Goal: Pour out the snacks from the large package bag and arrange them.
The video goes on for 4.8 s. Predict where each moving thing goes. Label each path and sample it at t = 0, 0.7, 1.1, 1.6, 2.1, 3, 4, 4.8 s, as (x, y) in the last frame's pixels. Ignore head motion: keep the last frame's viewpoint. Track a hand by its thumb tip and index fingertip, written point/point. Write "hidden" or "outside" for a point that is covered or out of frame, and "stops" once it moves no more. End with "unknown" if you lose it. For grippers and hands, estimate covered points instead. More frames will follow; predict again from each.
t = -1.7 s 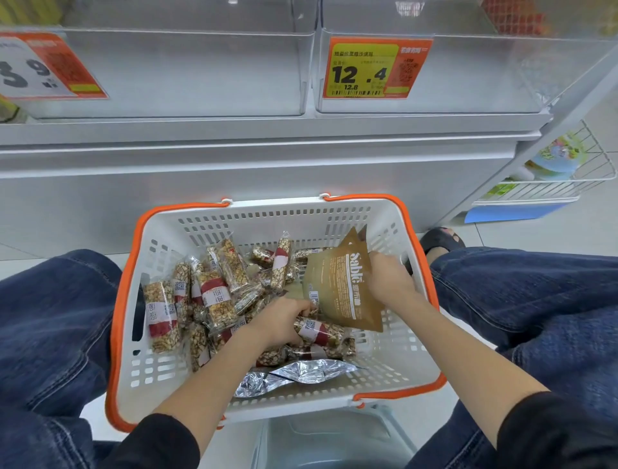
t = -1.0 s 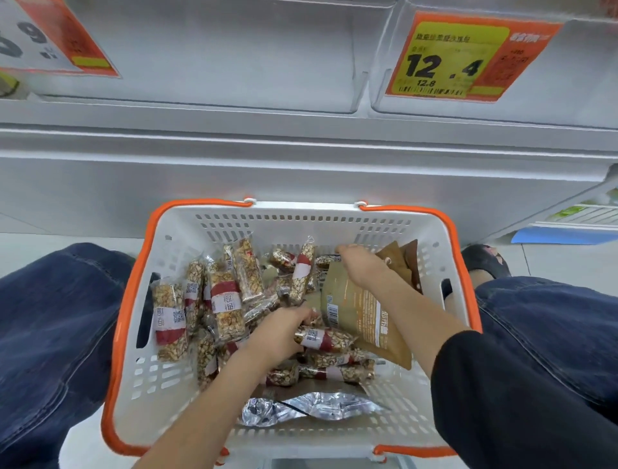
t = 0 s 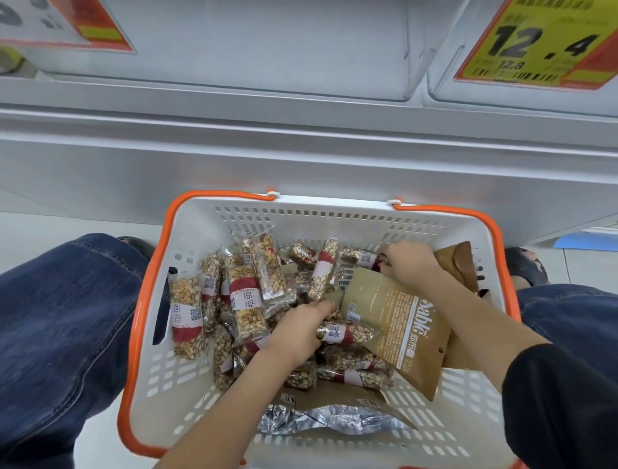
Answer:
brown Sablé pouch: (352, 413) (352, 413) (347, 414) (370, 402) (380, 369) (524, 355) (533, 333) (403, 437)
pile of wrapped nut bars with red labels: (256, 309) (239, 363) (242, 383) (236, 383) (236, 383) (257, 309) (262, 314) (269, 337)
left hand: (310, 333)/(330, 309) (242, 322)/(193, 288) (321, 385)/(311, 380) (362, 418)/(356, 351) (342, 314)/(343, 323) (344, 388)/(354, 335) (365, 404)/(364, 334) (291, 404)/(290, 319)
right hand: (382, 258)/(388, 260) (298, 309)/(289, 288) (360, 441)/(349, 363) (415, 371)/(405, 370) (406, 331)/(421, 282) (510, 304)/(528, 320) (515, 298)/(515, 311) (429, 400)/(419, 399)

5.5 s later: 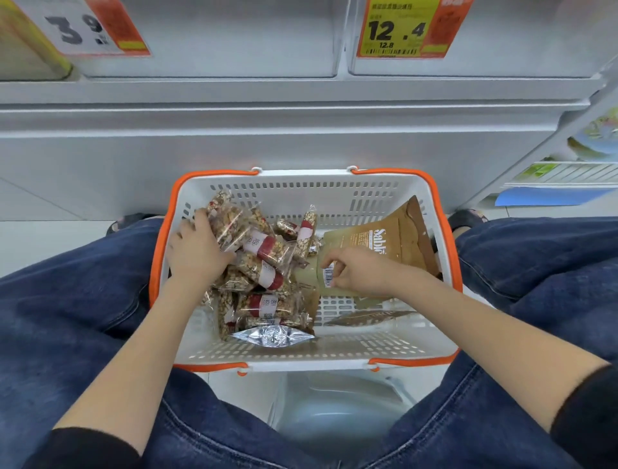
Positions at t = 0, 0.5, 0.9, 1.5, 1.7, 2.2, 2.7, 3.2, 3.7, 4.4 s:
brown Sablé pouch: (273, 336) (265, 339) (275, 307) (305, 216) (302, 222) (372, 281) (367, 299) (356, 303) stops
pile of wrapped nut bars with red labels: (253, 269) (255, 267) (255, 257) (253, 300) (253, 300) (253, 300) (251, 270) (265, 269) (236, 273) (240, 287)
left hand: (239, 251)/(203, 215) (259, 248)/(225, 211) (257, 241)/(259, 213) (247, 206)/(254, 199) (290, 198)/(295, 200) (318, 271)/(324, 259) (298, 260)/(305, 248) (273, 238)/(274, 220) (249, 242)/(222, 256) (271, 287)/(271, 280)
right hand: (329, 281)/(320, 267) (277, 352)/(272, 325) (296, 288)/(289, 293) (366, 227)/(358, 227) (370, 202)/(381, 150) (395, 262)/(399, 260) (384, 285)/(382, 275) (282, 230)/(314, 226) (253, 289)/(259, 259) (285, 242)/(278, 237)

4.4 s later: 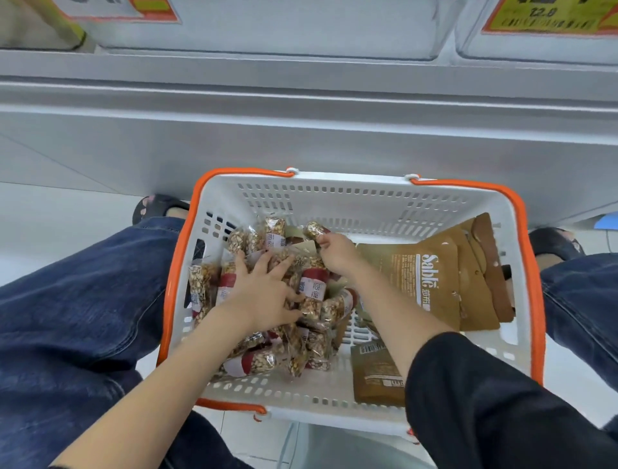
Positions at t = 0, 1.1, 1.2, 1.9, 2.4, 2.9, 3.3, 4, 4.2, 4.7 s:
brown Sablé pouch: (307, 251) (370, 259) (387, 260) (398, 321) (453, 344) (415, 338) (392, 342) (399, 333) (399, 329) (407, 326)
brown Sablé pouch: hidden hidden hidden hidden hidden hidden hidden (340, 272) (336, 266) (331, 234)
pile of wrapped nut bars with red labels: (270, 300) (272, 317) (271, 314) (271, 314) (271, 314) (270, 287) (278, 304) stops
left hand: (304, 308)/(305, 295) (318, 250)/(284, 217) (339, 257)/(301, 228) (386, 273)/(397, 270) (353, 292)/(364, 280) (376, 305)/(380, 288) (284, 252)/(260, 232) (336, 261)/(330, 262) (323, 260)/(328, 266) (284, 235)/(285, 236)
right hand: (325, 250)/(317, 241) (425, 205)/(426, 217) (464, 204)/(459, 213) (396, 319)/(406, 253) (496, 318)/(459, 302) (467, 353)/(435, 362) (434, 346)/(391, 325) (436, 356)/(429, 345) (445, 351)/(433, 346) (468, 345)/(443, 333)

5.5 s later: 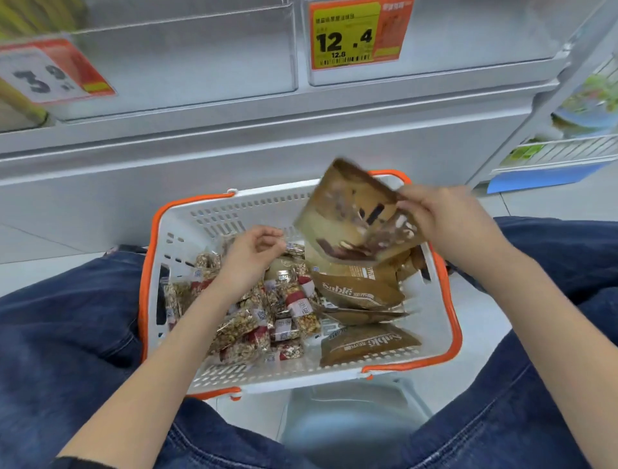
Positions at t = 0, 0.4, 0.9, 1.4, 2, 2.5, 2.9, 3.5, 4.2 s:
brown Sablé pouch: (359, 215) (367, 274) (359, 271) (358, 264) (361, 270) (357, 276) (352, 282) stops
brown Sablé pouch: (285, 267) (285, 267) (287, 248) (285, 253) (272, 218) (339, 256) (378, 255) (365, 260) (371, 261)
brown Sablé pouch: (361, 221) (361, 221) (361, 221) (361, 221) (361, 221) (361, 221) (361, 221) (361, 221) (337, 219)
left hand: (288, 242)/(286, 235) (260, 260)/(268, 261) (290, 263)/(288, 255) (280, 257)/(282, 241) (260, 204)/(254, 205) (276, 204)/(267, 223) (302, 290)/(296, 292) (326, 299)/(334, 280) (241, 300)/(253, 288)
right hand: (399, 198)/(392, 202) (391, 257)/(379, 244) (374, 257)/(359, 239) (377, 253)/(362, 236) (383, 270)/(369, 247) (393, 231)/(390, 227) (376, 224)/(369, 227) (376, 283)/(358, 280) (331, 224)/(329, 221)

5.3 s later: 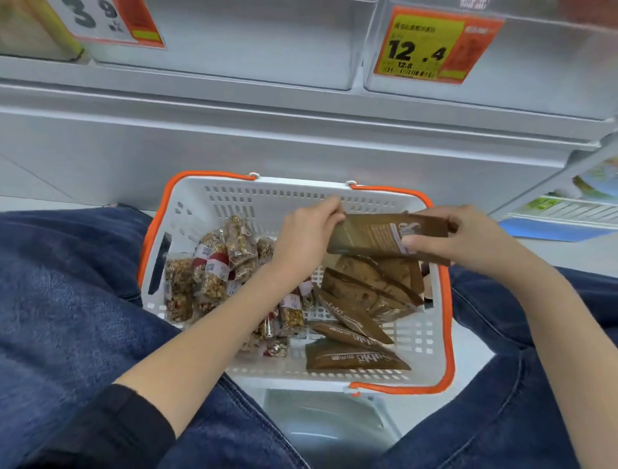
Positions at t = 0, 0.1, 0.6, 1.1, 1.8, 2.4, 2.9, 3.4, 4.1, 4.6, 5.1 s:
brown Sablé pouch: (386, 235) (390, 223) (388, 231) (373, 222) stops
brown Sablé pouch: (377, 274) (377, 274) (377, 274) (377, 274) (377, 274) (377, 274) (367, 273) (377, 267) (355, 177) (304, 175) (358, 202)
brown Sablé pouch: (340, 248) (339, 250) (339, 250) (339, 250) (339, 250) (339, 250) (338, 246) (333, 218) (281, 112) (324, 213) (324, 213)
pile of wrapped nut bars with red labels: (237, 285) (237, 285) (237, 285) (245, 288) (231, 278) (238, 269) (251, 248) stops
left hand: (341, 209)/(338, 216) (336, 200)/(338, 209) (315, 258)/(311, 248) (240, 269)/(244, 267) (215, 288)/(190, 258) (233, 313)/(232, 271) (288, 226)/(296, 208) (301, 205)/(311, 186) (289, 72)/(272, 90) (304, 139)/(284, 150) (241, 211)/(268, 197)
right hand: (399, 238)/(399, 226) (405, 240)/(411, 230) (410, 225)/(410, 221) (321, 250)/(310, 239) (278, 270)/(249, 243) (256, 278)/(229, 263) (349, 241)/(360, 234) (370, 234)/(368, 234) (393, 86)/(379, 103) (306, 181)/(308, 161) (375, 157)/(373, 166)

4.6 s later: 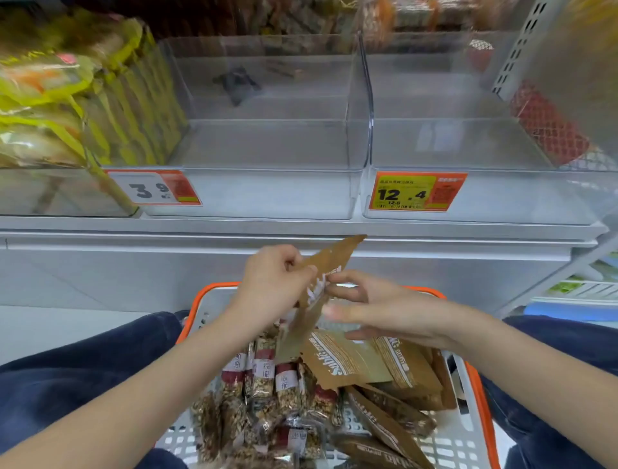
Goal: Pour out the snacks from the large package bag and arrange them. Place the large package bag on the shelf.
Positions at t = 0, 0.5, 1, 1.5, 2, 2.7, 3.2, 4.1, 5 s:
brown Sablé pouch: (408, 366) (408, 366) (408, 366) (408, 366) hidden hidden (372, 344) (307, 307) (332, 285)
brown Sablé pouch: (398, 408) (398, 408) (398, 408) hidden hidden hidden (370, 394) (367, 355) (362, 303)
brown Sablé pouch: (317, 290) (371, 309) (376, 326) (309, 263) (173, 121) (211, 92) stops
brown Sablé pouch: (343, 360) (343, 360) (347, 336) hidden hidden hidden hidden hidden hidden
left hand: (315, 268)/(297, 282) (260, 324)/(285, 307) (349, 310)/(340, 310) (287, 199)/(282, 200) (186, 185)/(153, 145) (193, 201)/(157, 132) (304, 336)/(308, 290) (320, 299)/(304, 325) (371, 344)/(356, 301)
right hand: (318, 314)/(319, 285) (381, 273)/(379, 282) (375, 297)/(376, 309) (320, 220)/(327, 243) (209, 93)/(172, 73) (245, 115)/(269, 55) (358, 383)/(378, 340) (381, 301)/(387, 306) (347, 294)/(341, 297)

